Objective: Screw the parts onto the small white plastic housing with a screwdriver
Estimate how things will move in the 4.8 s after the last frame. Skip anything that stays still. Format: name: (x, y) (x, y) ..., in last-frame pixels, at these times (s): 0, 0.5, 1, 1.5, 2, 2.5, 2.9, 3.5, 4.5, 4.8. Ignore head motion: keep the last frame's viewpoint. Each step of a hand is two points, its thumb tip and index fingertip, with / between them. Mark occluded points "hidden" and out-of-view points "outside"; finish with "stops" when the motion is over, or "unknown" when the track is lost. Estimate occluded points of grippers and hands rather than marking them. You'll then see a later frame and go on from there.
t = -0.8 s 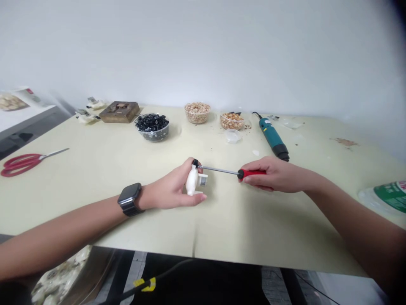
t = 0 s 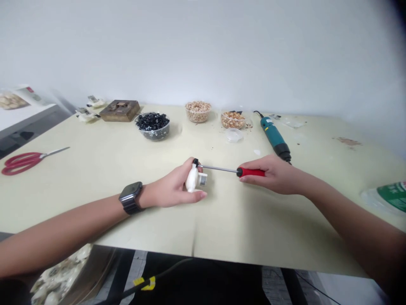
red-handled screwdriver: (240, 172) (238, 162) (241, 172) (237, 163) (241, 173) (237, 161) (239, 169) (237, 171) (237, 162) (239, 164)
small white plastic housing: (194, 178) (194, 170) (193, 177) (192, 170) (193, 178) (193, 170) (194, 174) stops
left hand: (207, 196)/(201, 176) (207, 182)/(200, 169) (207, 195)/(201, 172) (207, 180)/(200, 170) (207, 196)/(200, 174) (207, 182)/(200, 170) (208, 188)/(202, 173) (211, 188)/(201, 169) (213, 177)/(201, 168) (213, 182)/(202, 172)
right hand: (240, 179)/(250, 184) (241, 168)/(237, 165) (242, 177)/(248, 186) (240, 168)/(239, 167) (240, 178)/(252, 186) (241, 166)/(238, 162) (241, 175)/(243, 177) (237, 182)/(240, 179) (241, 166)/(236, 162) (243, 166)/(241, 165)

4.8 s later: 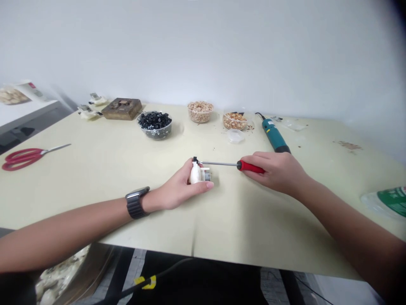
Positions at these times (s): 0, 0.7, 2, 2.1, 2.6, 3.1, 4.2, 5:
red-handled screwdriver: (240, 165) (241, 170) (227, 162) (224, 165) (233, 153) (241, 150) (243, 149) (231, 156)
small white plastic housing: (199, 173) (198, 177) (205, 176) (205, 175) (219, 175) (230, 178) (231, 177) (203, 168)
left hand: (215, 182)/(204, 172) (214, 187)/(204, 176) (225, 192)/(210, 169) (226, 189)/(210, 168) (219, 176)/(221, 170) (215, 179)/(209, 177) (216, 179)/(208, 175) (218, 178)/(210, 164)
right hand: (245, 167)/(242, 166) (243, 175)/(245, 178) (222, 178)/(221, 174) (217, 184)/(218, 175) (225, 169)/(224, 165) (232, 170)/(231, 166) (233, 169)/(232, 165) (225, 168)/(227, 162)

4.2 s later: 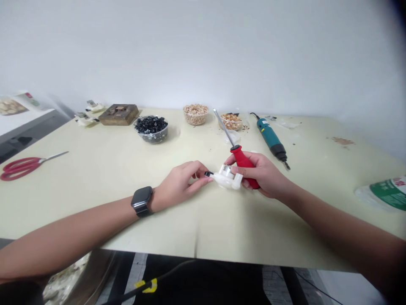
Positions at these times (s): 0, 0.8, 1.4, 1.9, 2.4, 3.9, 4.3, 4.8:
red-handled screwdriver: (237, 150) (226, 157) (232, 161) (232, 164) (233, 169) (229, 167) stops
small white plastic housing: (226, 178) (199, 170) (191, 164) stops
left hand: (212, 180)/(205, 176) (214, 179)/(206, 166) (203, 169)/(197, 157) (203, 172)/(197, 161) (202, 178)/(196, 162) (199, 170)/(195, 162) stops
right hand: (228, 170)/(228, 165) (220, 169)/(223, 163) (236, 166)/(234, 164) (236, 169)/(233, 167) (234, 176)/(237, 180) (234, 175)/(231, 173) stops

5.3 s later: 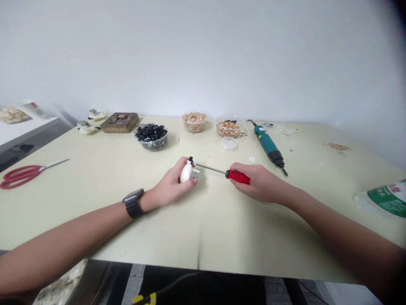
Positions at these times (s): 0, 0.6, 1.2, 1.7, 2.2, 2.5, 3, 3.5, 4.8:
left hand: (198, 178)/(193, 170) (199, 179)/(193, 171) (199, 178)/(194, 171) (199, 179)/(194, 171) (198, 175)/(194, 168) (197, 175)/(194, 168) (197, 175)/(194, 169) (196, 177)/(193, 170) (185, 160)/(191, 160)
right hand: (234, 182)/(232, 181) (234, 182)/(232, 180) (234, 181)/(232, 180) (234, 181)/(232, 180) (235, 174)/(230, 169) (235, 173)/(231, 168) (232, 176)/(228, 172) (230, 177)/(230, 180) (228, 176)/(229, 179)

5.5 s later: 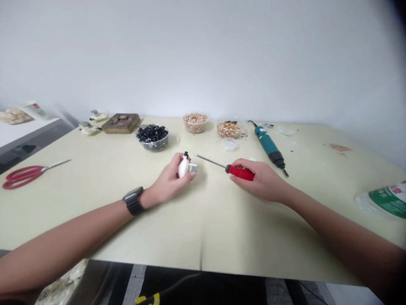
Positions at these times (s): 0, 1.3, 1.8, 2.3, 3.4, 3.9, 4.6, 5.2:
red-handled screwdriver: (229, 169) (232, 169) (232, 173) (231, 174) (229, 173) (229, 172) (229, 172) (226, 177)
left hand: (197, 172)/(190, 165) (188, 162)/(188, 160) (188, 163)/(189, 161) (185, 159)/(186, 158) (194, 173)/(187, 158) (194, 175)/(188, 158) (200, 181)/(187, 157) (201, 182)/(185, 157)
right hand: (232, 176)/(232, 174) (237, 173)/(232, 171) (237, 177)/(233, 175) (235, 179)/(232, 177) (233, 179)/(231, 176) (233, 178)/(231, 176) (233, 178)/(231, 176) (227, 183)/(232, 187)

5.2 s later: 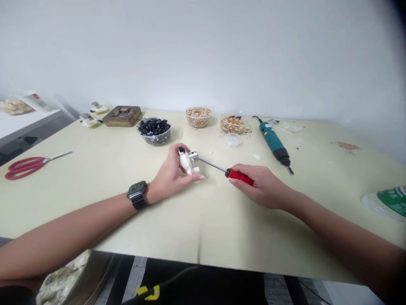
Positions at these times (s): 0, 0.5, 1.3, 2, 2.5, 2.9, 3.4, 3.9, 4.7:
red-handled screwdriver: (229, 173) (229, 172) (227, 176) (230, 171) (236, 166) (237, 165) (239, 160) (238, 163) (237, 163)
small white plastic housing: (188, 161) (185, 158) (189, 163) (193, 164) (195, 165) (195, 165) (192, 163) stops
left hand: (203, 177)/(188, 151) (198, 166)/(188, 153) (205, 181)/(190, 154) (204, 184)/(195, 153) (203, 181)/(199, 155) (202, 179)/(199, 155) (203, 184)/(194, 151) (204, 177)/(191, 155) (204, 177)/(191, 154)
right hand: (230, 179)/(235, 184) (231, 179)/(236, 183) (227, 185)/(232, 187) (232, 179)/(234, 179) (237, 173)/(236, 173) (241, 169)/(236, 167) (243, 164)/(239, 163) (242, 167)/(238, 164) (242, 168)/(237, 165)

